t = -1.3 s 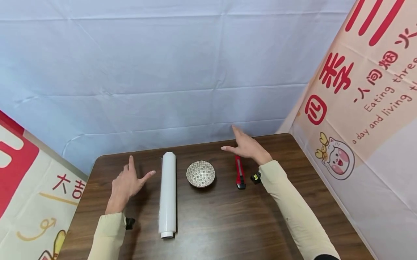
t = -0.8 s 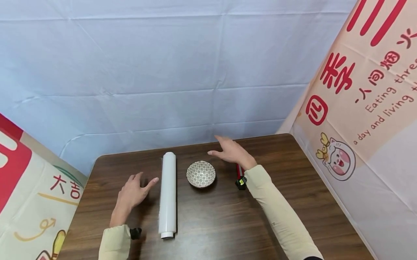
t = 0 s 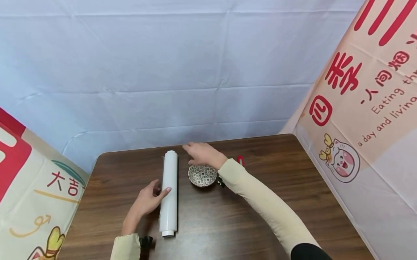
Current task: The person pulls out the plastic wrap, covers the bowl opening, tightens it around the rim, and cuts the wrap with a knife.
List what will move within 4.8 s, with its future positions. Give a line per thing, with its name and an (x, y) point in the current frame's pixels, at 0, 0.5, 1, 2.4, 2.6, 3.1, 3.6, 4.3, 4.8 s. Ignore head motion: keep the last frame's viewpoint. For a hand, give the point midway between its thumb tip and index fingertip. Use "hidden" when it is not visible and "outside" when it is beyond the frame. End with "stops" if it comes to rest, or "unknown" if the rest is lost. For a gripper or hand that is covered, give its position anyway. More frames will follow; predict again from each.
white roll of plastic wrap: (169, 193) (169, 192) (169, 192) (169, 193) (167, 190) (167, 180) (181, 158) (197, 147) (201, 149)
left hand: (168, 184) (170, 190) (173, 194) (175, 196) (173, 193) (170, 183) (176, 163) (191, 150) (195, 152)
right hand: (191, 155) (177, 168) (168, 174) (173, 179) (174, 176) (179, 167) (193, 155) (214, 146) (219, 148)

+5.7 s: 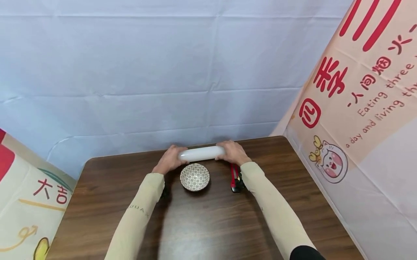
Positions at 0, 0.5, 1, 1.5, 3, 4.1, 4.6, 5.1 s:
white roll of plastic wrap: (201, 154) (198, 155) (197, 155) (191, 157) (184, 161) (189, 160) (189, 160) (188, 155)
left hand: (192, 155) (185, 154) (181, 153) (170, 152) (165, 148) (170, 152) (169, 149) (167, 140)
right hand: (220, 152) (223, 150) (224, 149) (217, 150) (206, 156) (216, 152) (219, 146) (217, 137)

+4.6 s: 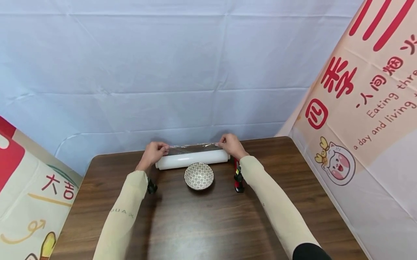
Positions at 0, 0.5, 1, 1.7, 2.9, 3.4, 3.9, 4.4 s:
left hand: (174, 147) (172, 139) (170, 133) (168, 125) (164, 114) (162, 104) (159, 100) (158, 105)
right hand: (223, 145) (222, 136) (221, 132) (221, 125) (222, 114) (223, 106) (224, 101) (221, 105)

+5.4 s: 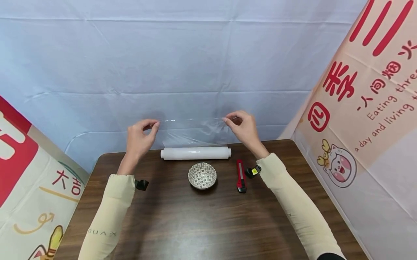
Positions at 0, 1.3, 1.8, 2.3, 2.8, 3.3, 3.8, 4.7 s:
left hand: (164, 123) (170, 166) (173, 177) (172, 183) (168, 192) (172, 197) (172, 197) (177, 207)
right hand: (228, 119) (235, 158) (237, 170) (237, 181) (237, 188) (240, 190) (241, 186) (240, 196)

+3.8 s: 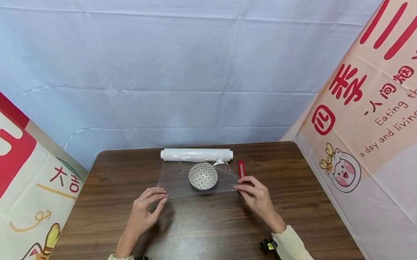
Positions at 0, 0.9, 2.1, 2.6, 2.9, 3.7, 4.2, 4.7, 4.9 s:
left hand: (172, 198) (177, 208) (176, 208) (174, 208) (178, 197) (199, 183) (198, 179) stops
right hand: (242, 188) (241, 198) (244, 198) (247, 198) (243, 191) (219, 179) (219, 175) (218, 173) (217, 172)

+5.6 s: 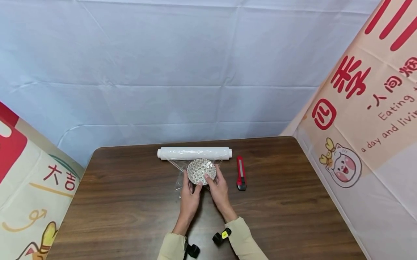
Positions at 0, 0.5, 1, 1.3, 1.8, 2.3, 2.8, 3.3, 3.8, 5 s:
left hand: (197, 175) (194, 176) (191, 183) (190, 180) (187, 177) (190, 175) (187, 175) (192, 173) stops
right hand: (216, 169) (221, 170) (220, 180) (220, 178) (223, 176) (219, 173) (221, 173) (218, 169) stops

